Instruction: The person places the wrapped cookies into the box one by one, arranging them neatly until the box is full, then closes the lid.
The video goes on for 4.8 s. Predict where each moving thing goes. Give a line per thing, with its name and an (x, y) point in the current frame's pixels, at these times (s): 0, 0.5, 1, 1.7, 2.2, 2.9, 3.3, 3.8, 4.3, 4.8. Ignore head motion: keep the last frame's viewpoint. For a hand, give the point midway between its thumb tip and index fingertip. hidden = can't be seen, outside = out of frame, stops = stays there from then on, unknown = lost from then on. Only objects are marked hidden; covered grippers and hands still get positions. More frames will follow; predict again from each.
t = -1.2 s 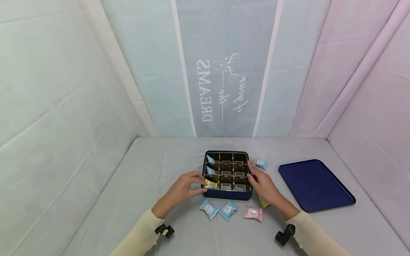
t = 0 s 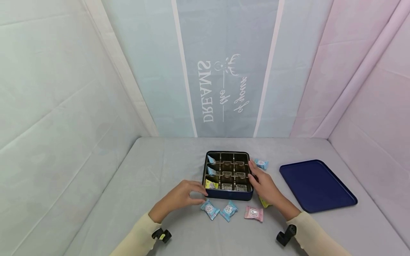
left hand: (209, 202) (210, 208) (211, 211) (214, 213) (214, 213) (213, 212) (212, 212) (212, 209) (213, 207) (214, 205)

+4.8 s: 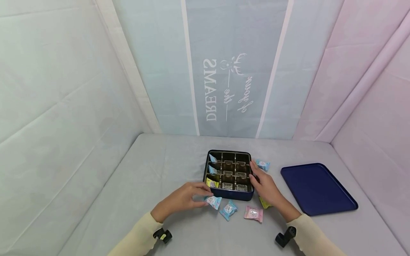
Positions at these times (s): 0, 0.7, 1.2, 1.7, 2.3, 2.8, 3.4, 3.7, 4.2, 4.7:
light blue wrapped cookie: (213, 201) (214, 196) (215, 191) (217, 188) (218, 185) (220, 184) (222, 183) (224, 184) stops
left hand: (214, 204) (214, 198) (215, 195) (217, 191) (218, 188) (220, 187) (222, 186) (224, 186) (226, 186) (227, 187)

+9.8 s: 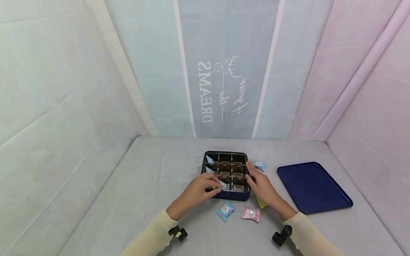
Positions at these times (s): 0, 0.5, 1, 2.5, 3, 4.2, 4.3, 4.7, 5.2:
left hand: (225, 192) (226, 199) (225, 200) (229, 214) stops

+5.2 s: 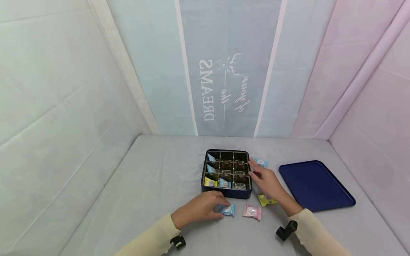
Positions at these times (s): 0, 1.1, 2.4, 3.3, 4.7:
light blue wrapped cookie: (227, 210) (226, 207) (222, 186) (218, 172) (226, 167)
left hand: (231, 215) (229, 209) (224, 189) (222, 175) (230, 169)

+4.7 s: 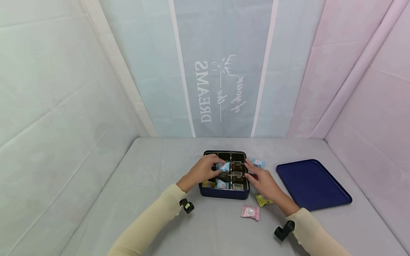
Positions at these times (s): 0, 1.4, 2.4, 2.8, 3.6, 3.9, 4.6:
left hand: (227, 169) (229, 171) (231, 172) (235, 175) (249, 200) (252, 206) (254, 215)

